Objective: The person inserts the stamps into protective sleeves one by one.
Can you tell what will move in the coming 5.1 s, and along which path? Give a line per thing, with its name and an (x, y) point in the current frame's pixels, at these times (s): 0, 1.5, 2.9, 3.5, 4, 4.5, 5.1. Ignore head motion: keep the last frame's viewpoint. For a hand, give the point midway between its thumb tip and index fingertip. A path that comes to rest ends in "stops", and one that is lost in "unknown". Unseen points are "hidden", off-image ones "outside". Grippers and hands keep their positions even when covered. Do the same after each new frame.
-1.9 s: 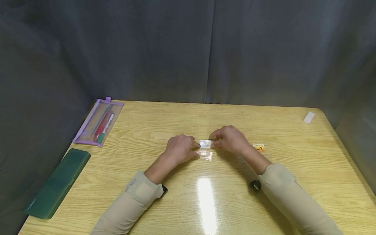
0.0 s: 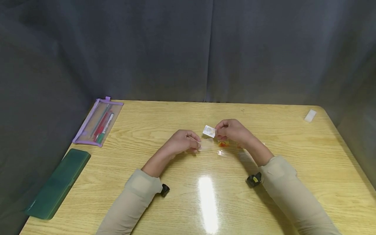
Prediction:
white stamp: (210, 132) (225, 125) (221, 126) (221, 128) stops
clear plastic sleeve: (206, 145) (204, 129) stops
left hand: (201, 143) (202, 127) stops
right hand: (215, 131) (227, 124) (224, 126) (224, 127) stops

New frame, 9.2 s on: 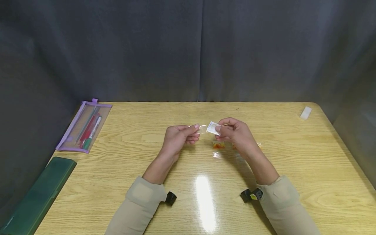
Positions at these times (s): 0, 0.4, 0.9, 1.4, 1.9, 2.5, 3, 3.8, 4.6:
white stamp: (214, 129) (212, 132) (213, 134) (213, 135) (214, 136) (214, 136) (213, 134) (210, 132) (208, 132)
clear plastic sleeve: (199, 129) (200, 130) (201, 131) (202, 132) (202, 133) (203, 134) (205, 134) stops

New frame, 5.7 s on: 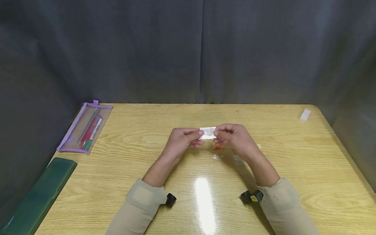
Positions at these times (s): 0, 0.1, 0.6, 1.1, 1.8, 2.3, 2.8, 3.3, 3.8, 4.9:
white stamp: (208, 133) (208, 133) (205, 134) (208, 136) (196, 135) (194, 134) (193, 136) stops
clear plastic sleeve: (207, 133) (208, 133) (205, 134) (208, 136) (196, 134) (194, 134) (194, 136) stops
left hand: (204, 131) (203, 131) (201, 134) (203, 135) (191, 131) (190, 131) (190, 135) (188, 135) (191, 127) (215, 153)
right hand: (213, 132) (213, 132) (213, 131) (212, 134) (202, 132) (201, 130) (199, 133) (201, 133) (216, 126) (220, 143)

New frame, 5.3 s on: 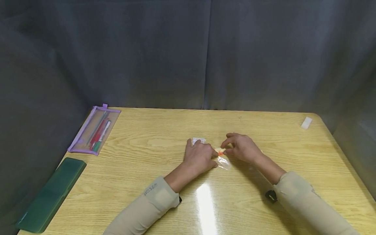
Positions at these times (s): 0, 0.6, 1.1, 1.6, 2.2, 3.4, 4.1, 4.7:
orange and yellow stamp: (221, 152) (221, 152) (217, 154) (219, 150) (222, 144) (226, 132) stops
clear plastic sleeve: (222, 163) (223, 164) (220, 166) (217, 166) (214, 166) (206, 138) stops
left hand: (217, 158) (220, 160) (216, 162) (212, 162) (209, 163) (205, 134) stops
right hand: (222, 148) (223, 147) (222, 147) (222, 147) (225, 142) (227, 130) (227, 131) (224, 132)

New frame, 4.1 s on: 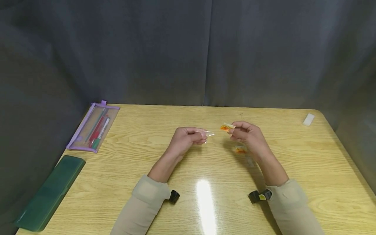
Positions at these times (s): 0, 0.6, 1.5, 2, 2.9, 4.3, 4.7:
orange and yellow stamp: (227, 129) (224, 129) (223, 132) (221, 133) (220, 135) (220, 136) (219, 138)
right hand: (229, 128) (226, 130) (223, 129) (222, 130) (220, 133) (220, 135) (219, 138)

